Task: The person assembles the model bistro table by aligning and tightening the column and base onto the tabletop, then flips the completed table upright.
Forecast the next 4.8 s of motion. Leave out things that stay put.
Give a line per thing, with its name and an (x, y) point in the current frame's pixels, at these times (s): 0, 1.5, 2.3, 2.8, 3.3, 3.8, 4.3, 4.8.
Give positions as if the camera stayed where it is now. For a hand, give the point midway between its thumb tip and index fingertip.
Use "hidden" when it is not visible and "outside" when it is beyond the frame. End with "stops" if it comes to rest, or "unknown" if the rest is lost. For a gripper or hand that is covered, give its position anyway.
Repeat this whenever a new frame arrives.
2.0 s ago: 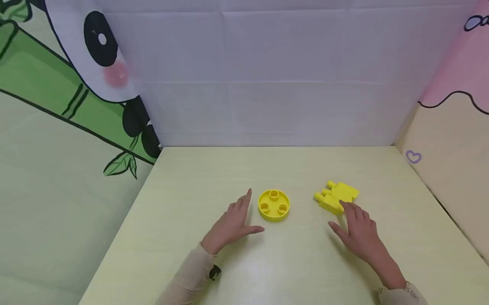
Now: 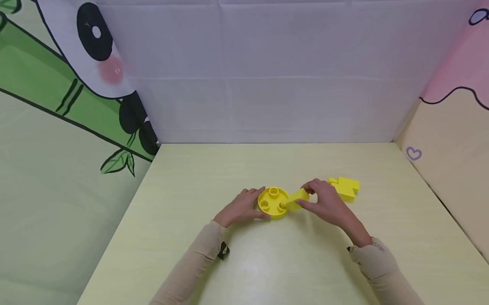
yellow square table leg with threaded tip: (296, 199) (286, 195) (289, 199) (288, 201) (286, 203) (282, 201) (281, 201) (279, 197)
right hand: (293, 197) (283, 192) (286, 198) (285, 202) (281, 200) (279, 203) (275, 202) (274, 195)

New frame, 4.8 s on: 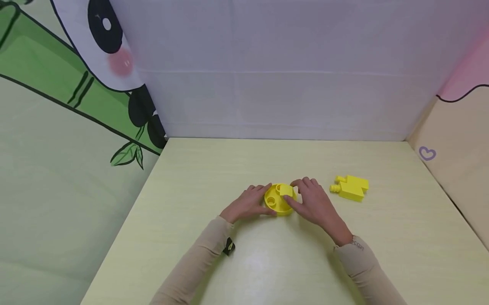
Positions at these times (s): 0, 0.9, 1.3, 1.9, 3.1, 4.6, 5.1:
yellow square table leg with threaded tip: (349, 192) (349, 192) (349, 192) (349, 192) (349, 192) (296, 176) (283, 180)
right hand: (281, 192) (286, 190) (291, 194) (292, 195) (311, 191) (292, 175) (277, 178)

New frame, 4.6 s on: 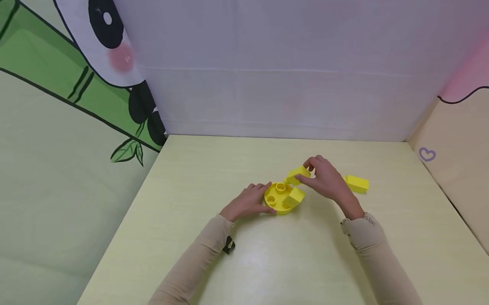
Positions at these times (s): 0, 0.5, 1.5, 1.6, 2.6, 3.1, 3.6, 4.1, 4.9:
yellow square table leg with threaded tip: (298, 175) (285, 180) (280, 181) (279, 180) (279, 177) (281, 176) (282, 176) (285, 178) (285, 181)
right hand: (294, 174) (278, 177) (274, 182) (274, 183) (276, 178) (274, 174) (276, 171) (282, 178) (280, 184)

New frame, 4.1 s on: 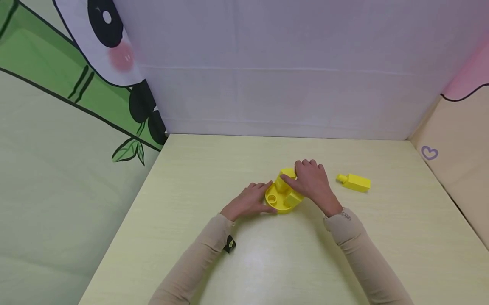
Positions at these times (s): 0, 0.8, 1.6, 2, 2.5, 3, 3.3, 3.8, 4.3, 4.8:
right hand: (283, 177) (281, 183) (277, 182) (276, 183) (272, 177) (275, 174) (277, 176) (278, 173) (279, 172) (340, 173)

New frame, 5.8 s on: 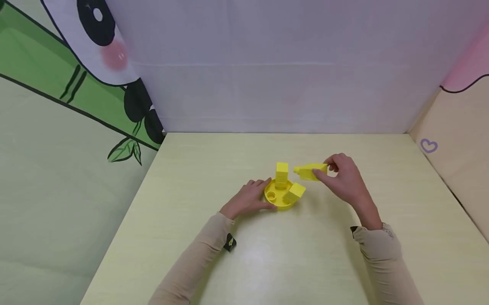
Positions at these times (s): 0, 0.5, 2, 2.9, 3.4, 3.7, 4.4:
yellow square table leg with threaded tip: (312, 172) (280, 187) (269, 184) (271, 186) (273, 189) (273, 190) (270, 192)
right hand: (313, 171) (274, 184) (263, 181) (268, 184) (270, 189) (271, 191) (268, 193)

